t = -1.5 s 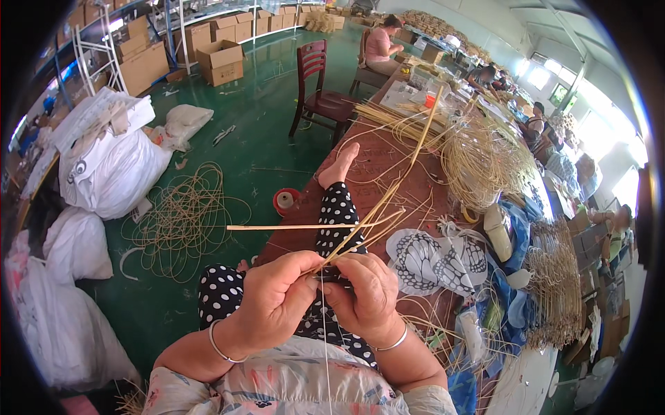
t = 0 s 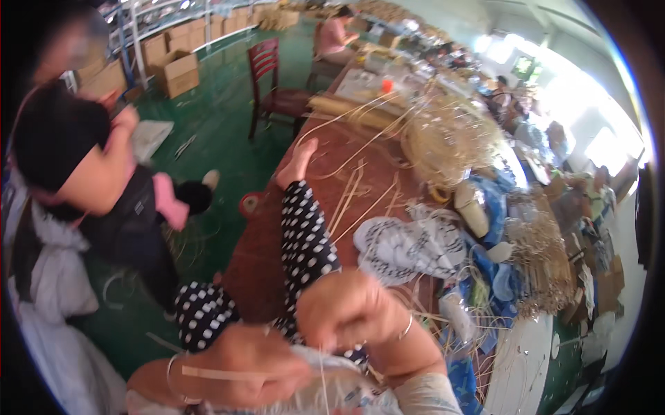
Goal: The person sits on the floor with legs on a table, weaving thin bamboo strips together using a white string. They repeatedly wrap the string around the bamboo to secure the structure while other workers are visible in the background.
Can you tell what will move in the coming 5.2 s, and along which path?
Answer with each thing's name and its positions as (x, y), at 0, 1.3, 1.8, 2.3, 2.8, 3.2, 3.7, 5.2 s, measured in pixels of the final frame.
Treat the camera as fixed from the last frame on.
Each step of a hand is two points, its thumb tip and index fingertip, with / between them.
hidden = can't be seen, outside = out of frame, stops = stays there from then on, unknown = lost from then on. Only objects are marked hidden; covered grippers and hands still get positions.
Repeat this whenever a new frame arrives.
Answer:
bamboo strip frame: (260, 376) (299, 345) (294, 333) (269, 291) (308, 399) (274, 296) (302, 370) (278, 295)
small dark thread snips: hidden (388, 326) (310, 318) hidden hidden hidden hidden (339, 317)
white string: (323, 379) (270, 395) (293, 384) (272, 361) (302, 410) (288, 354) (282, 373) (284, 373)
left hand: (298, 386)/(301, 376) (276, 359)/(279, 350) (276, 350)/(278, 345) (255, 311)/(253, 306) (288, 394)/(281, 378) (264, 317)/(261, 309) (260, 367)/(262, 358) (276, 339)/(264, 312)
right hand: (331, 366)/(322, 358) (383, 343)/(363, 312) (278, 339)/(284, 329) (300, 343)/(315, 336) outside/(306, 406) (270, 315)/(272, 310) (378, 399)/outside (314, 331)/(322, 296)

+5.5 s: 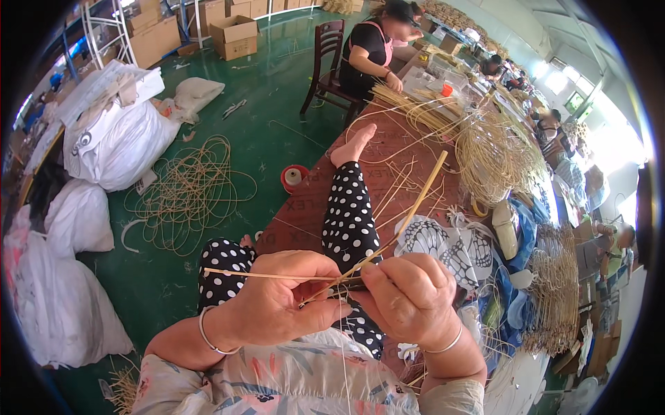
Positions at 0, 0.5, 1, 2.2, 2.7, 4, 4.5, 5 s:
bamboo strip frame: (353, 270) (348, 262) (312, 241) hidden hidden hidden hidden hidden
bamboo strip frame: hidden hidden hidden hidden hidden (274, 89) (401, 321) (395, 371)
small dark thread snips: (353, 283) (369, 280) (361, 248) hidden hidden (311, 291) hidden hidden
white string: (343, 348) (342, 347) (347, 292) hidden hidden (350, 286) hidden hidden
left hand: (345, 314)/(341, 282) (337, 301)/(340, 272) (251, 297)/(252, 294) (158, 406)/(158, 406) (170, 414)/(169, 414) (265, 120)/(275, 112) (361, 383)/(363, 376) (359, 389)/(371, 379)
right hand: (368, 288)/(370, 270) (359, 274)/(366, 253) (352, 246)/(354, 237) (423, 266)/(420, 265) (445, 233)/(444, 236) (291, 292)/(298, 288) (390, 370)/(372, 354) (419, 369)/(400, 361)

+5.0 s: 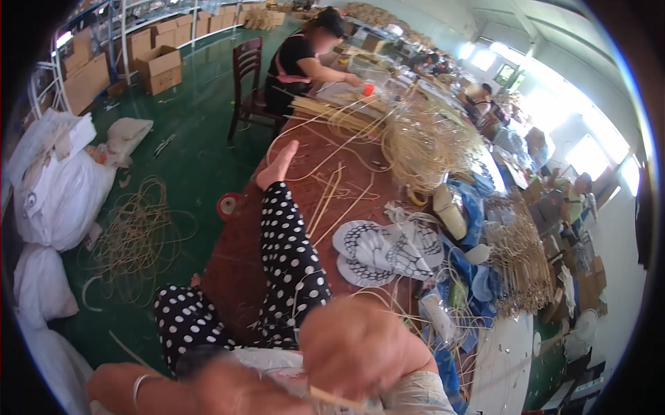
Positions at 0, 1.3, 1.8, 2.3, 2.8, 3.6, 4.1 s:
bamboo strip frame: (332, 398) (331, 330) (295, 324) hidden (61, 262) (294, 361) (260, 338)
small dark thread snips: hidden (329, 320) (307, 300) hidden hidden hidden hidden
white string: hidden (297, 383) (288, 384) (190, 368) (163, 379) (268, 389) (275, 381)
left hand: outside/(310, 411) (279, 361)/(278, 358) (257, 345)/(265, 332) (58, 347)/(68, 352) (76, 314)/(79, 300) (252, 364)/(261, 353) (252, 342)/(245, 332)
right hand: (350, 397)/(330, 392) (283, 336)/(283, 327) (277, 332)/(274, 327) outside outside/(379, 413) (391, 390)/outside (253, 335)/(257, 330)

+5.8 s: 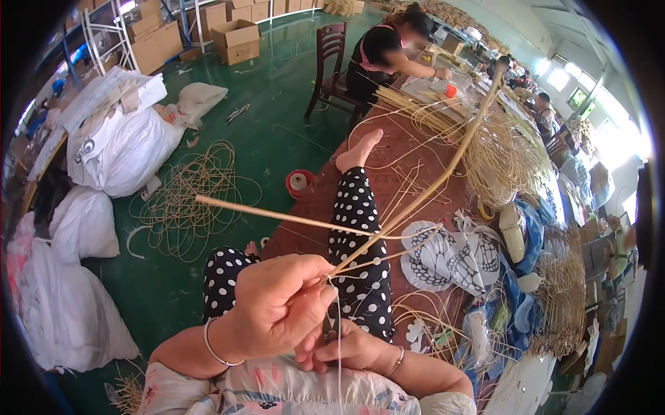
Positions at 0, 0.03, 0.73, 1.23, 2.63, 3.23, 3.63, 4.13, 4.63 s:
bamboo strip frame: (379, 237) (379, 238) (392, 247) (391, 248) hidden (397, 321) (380, 302) (368, 326) (378, 328)
small dark thread snips: (332, 337) (333, 337) (363, 292) (365, 292) hidden hidden hidden (443, 359) (399, 306)
white string: (340, 348) (342, 347) (349, 358) (347, 358) hidden (367, 369) (359, 358) (368, 324) (361, 379)
left hand: (326, 287)/(331, 274) (329, 290)/(332, 275) (359, 317)/(351, 280) (359, 315)/(351, 279) (364, 396)/(378, 388) (368, 325)/(379, 315) (361, 310)/(365, 297) (344, 332)/(356, 319) (354, 339)/(360, 330)
right hand: (316, 357)/(305, 350) (317, 351)/(306, 345) (348, 304)/(377, 279) (346, 296)/(373, 276) (439, 414)/(398, 412) (371, 301)/(371, 301) (351, 318)/(356, 303) (412, 355)/(419, 327) (363, 324)/(368, 318)

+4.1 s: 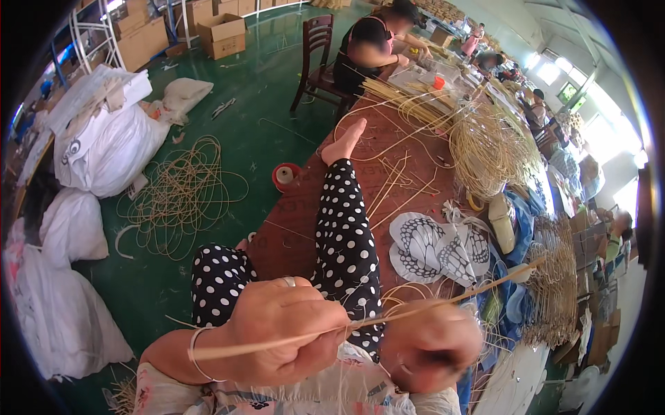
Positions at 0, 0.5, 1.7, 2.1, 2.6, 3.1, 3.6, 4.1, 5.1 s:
bamboo strip frame: (359, 325) (369, 327) (390, 368) (349, 268) (381, 366) (358, 312) (353, 273) (364, 274) (269, 216)
small dark thread snips: (439, 359) (390, 303) (402, 383) hidden hidden hidden (404, 314) (355, 288) hidden
white string: (359, 324) (354, 380) (377, 378) (344, 342) (371, 372) (353, 367) (332, 349) (348, 359) (343, 282)
left hand: (333, 332)/(345, 318) (344, 338)/(350, 330) (349, 362)/(355, 346) (326, 278)/(331, 270) (332, 352)/(343, 344) (329, 320)/(335, 306) (332, 303)/(333, 283) (350, 316)/(347, 287) (229, 286)/(230, 288)
right hand: (406, 356)/(412, 326) (354, 323)/(358, 316) (354, 377)/(363, 344) (331, 279)/(340, 275) outside (346, 314)/(347, 304) (364, 321)/(391, 284) (365, 291)/(374, 272) (371, 226)/(370, 222)

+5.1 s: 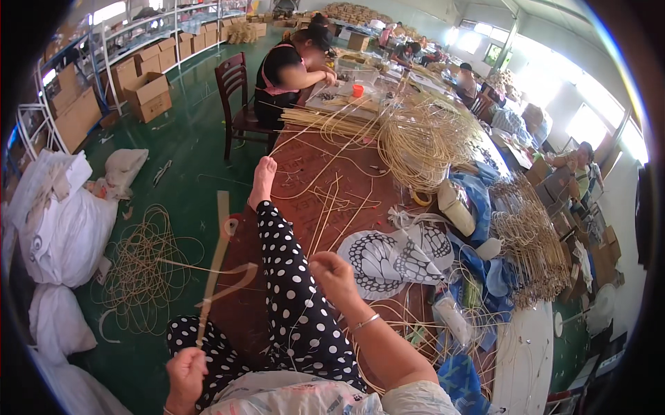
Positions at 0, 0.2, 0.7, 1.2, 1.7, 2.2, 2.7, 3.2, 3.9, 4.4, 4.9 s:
bamboo strip frame: (213, 285) (125, 297) hidden hidden hidden hidden hidden hidden hidden hidden hidden
bamboo strip frame: (352, 220) (352, 220) (350, 217) (356, 195) (364, 169) (265, 172) (131, 281) (331, 225) (333, 254) (330, 291) (339, 359)
small dark thread snips: hidden hidden hidden hidden hidden hidden hidden (346, 282) (324, 294) (317, 325) hidden
white string: (301, 327) (295, 327) (292, 332) (315, 326) (344, 317) (314, 347) (328, 364) (329, 362) (303, 384) (284, 408) outside
left hand: (198, 357)/(201, 359) (144, 360)/(147, 360) outside outside outside (244, 241)/(231, 207) unknown
right hand: (310, 267)/(310, 263) (324, 268)/(328, 269) (316, 266)/(324, 271) (337, 235)/(341, 233) (353, 260)/(356, 256) (294, 300)/(296, 289) (283, 335)/(275, 324) (329, 289)/(316, 278) (307, 291)/(303, 283) (290, 332)/(288, 329) (309, 395)/(296, 385)

